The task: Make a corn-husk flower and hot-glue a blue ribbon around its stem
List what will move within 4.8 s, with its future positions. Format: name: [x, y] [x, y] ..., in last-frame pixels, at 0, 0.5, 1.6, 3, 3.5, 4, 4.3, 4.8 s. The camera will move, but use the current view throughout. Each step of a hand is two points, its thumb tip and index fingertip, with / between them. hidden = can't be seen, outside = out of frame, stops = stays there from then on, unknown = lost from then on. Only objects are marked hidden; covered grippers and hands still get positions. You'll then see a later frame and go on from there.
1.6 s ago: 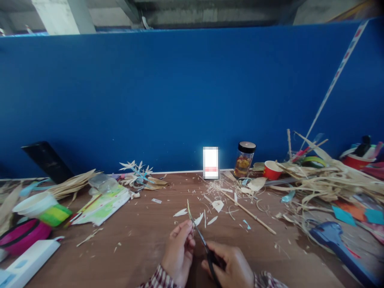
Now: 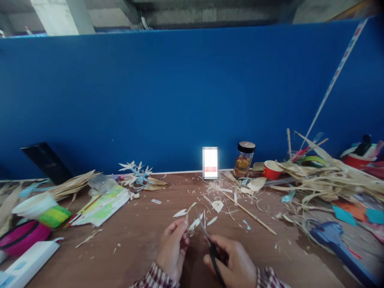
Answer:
black-handled scissors: [211, 246] [226, 225] [240, 214] [232, 221] [235, 218] [236, 217] [236, 217] [239, 215]
thin corn-husk strip: [188, 214] [206, 226] [217, 236] [216, 239] [209, 235] [209, 238] [209, 239] [206, 243]
left hand: [188, 221]/[186, 222] [205, 235]/[204, 239] [212, 244]/[211, 250] [216, 246]/[213, 252] [209, 237]/[208, 236] [209, 237]/[209, 242] [210, 238]/[210, 240] [201, 231]/[201, 232]
right hand: [207, 260]/[205, 242] [216, 237]/[220, 220] [229, 219]/[235, 208] [221, 229]/[225, 216] [224, 224]/[227, 212] [224, 225]/[230, 213] [225, 225]/[231, 212] [230, 218]/[232, 211]

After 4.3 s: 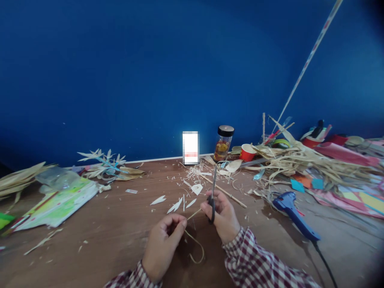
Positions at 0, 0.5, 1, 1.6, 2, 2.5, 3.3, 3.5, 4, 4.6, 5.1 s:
black-handled scissors: [212, 198] [215, 196] [191, 227] [206, 204] [207, 201] [207, 203] [203, 206] [204, 207] stops
thin corn-husk strip: [186, 222] [183, 226] [174, 218] [187, 211] [194, 219] stops
left hand: [187, 220]/[187, 223] [178, 216]/[179, 216] [169, 209]/[168, 208] [183, 215]/[181, 213] [193, 226]/[191, 227] [195, 228]/[193, 232] [192, 224]/[190, 231] [195, 228]/[192, 234] [195, 228]/[191, 232] [193, 226]/[191, 231] [191, 224]/[189, 232]
right hand: [201, 206]/[208, 195] [206, 200]/[210, 193] [186, 235]/[187, 225] [196, 213]/[200, 199] [196, 216]/[200, 200] [195, 218]/[199, 200] [192, 221]/[197, 202] [191, 223]/[196, 203] [194, 221]/[198, 202] [193, 220]/[196, 203] [193, 223]/[194, 202]

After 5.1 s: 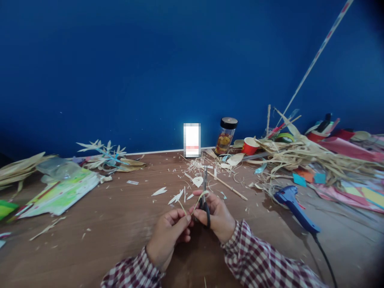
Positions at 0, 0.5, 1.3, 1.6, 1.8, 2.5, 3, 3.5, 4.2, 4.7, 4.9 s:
black-handled scissors: [205, 201] [206, 200] [205, 200] [203, 202] [204, 200] [205, 200] [205, 201] [204, 199] [188, 221] [185, 223] [185, 223]
thin corn-husk strip: [194, 210] [194, 209] [193, 211] [194, 209] [194, 209] [194, 209] [194, 209] [181, 196] [166, 189] [168, 192] [167, 192]
left hand: [192, 215]/[189, 222] [193, 215]/[190, 221] [191, 213]/[190, 218] [193, 215]/[191, 220] [193, 214]/[192, 222] [192, 216]/[195, 221] [190, 215]/[190, 218] [177, 203]/[177, 204] [167, 199]/[168, 200] stops
right hand: [194, 214]/[195, 194] [194, 213]/[195, 194] [194, 213]/[197, 195] [193, 216]/[195, 197] [193, 216]/[196, 197] [195, 212]/[197, 196] [196, 212]/[198, 196] [195, 207]/[195, 198] [182, 235]/[182, 224] [182, 239]/[185, 235] [182, 238]/[185, 237]

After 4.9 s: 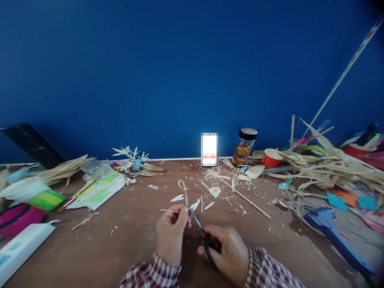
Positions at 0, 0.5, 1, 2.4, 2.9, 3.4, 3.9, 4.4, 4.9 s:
left hand: [187, 207]/[186, 209] [188, 207]/[187, 209] [188, 207]/[187, 209] [194, 213]/[193, 215] [194, 213]/[193, 215] [194, 213]/[192, 214] [194, 213]/[192, 215] [196, 214]/[194, 217] [196, 214]/[195, 217]
right hand: [201, 249]/[204, 248] [200, 249]/[201, 246] [201, 247]/[201, 246] [202, 246]/[201, 240] stops

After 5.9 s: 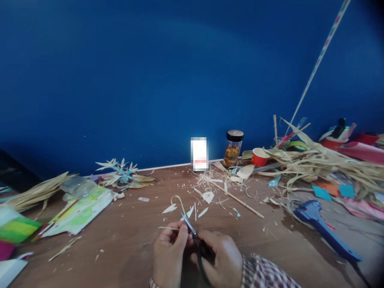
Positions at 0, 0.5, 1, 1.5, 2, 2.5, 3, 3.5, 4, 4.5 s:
black-handled scissors: [197, 242] [213, 222] [223, 209] [285, 180] [238, 194] [248, 194] [214, 221] [216, 215] [234, 200] [214, 234]
thin corn-husk strip: [184, 212] [202, 225] [202, 230] [182, 220] [186, 213] [191, 213] [204, 230] [204, 229] [190, 217] [201, 237]
left hand: [187, 224]/[186, 225] [203, 236]/[202, 239] [202, 235]/[201, 239] [188, 222]/[186, 225] [191, 222]/[188, 218] [191, 223]/[190, 221] [206, 237]/[203, 237] [203, 233]/[200, 229] [189, 222]/[186, 219] [202, 237]/[199, 236]
right hand: [198, 259]/[197, 250] [202, 238]/[206, 217] [211, 220]/[214, 209] [269, 176]/[275, 170] [234, 200]/[233, 185] [243, 190]/[243, 175] [202, 236]/[204, 215] [206, 229]/[206, 211] [224, 203]/[226, 193] [204, 246]/[200, 225]

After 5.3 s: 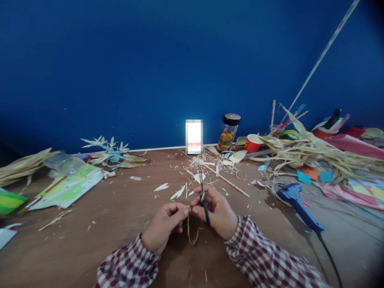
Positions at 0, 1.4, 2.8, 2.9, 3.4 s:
black-handled scissors: [203, 198] [205, 198] [215, 197] [218, 195] [196, 203]
thin corn-husk strip: [188, 218] [198, 218] [190, 207] [185, 208] [142, 184]
left hand: [190, 208]/[189, 214] [200, 226]/[198, 225] [189, 208]/[188, 209] [186, 204]/[184, 207] [143, 182]/[140, 181]
right hand: [192, 211]/[195, 194] [198, 214]/[200, 193] [211, 212]/[209, 184] [212, 207]/[211, 178] [203, 213]/[199, 203]

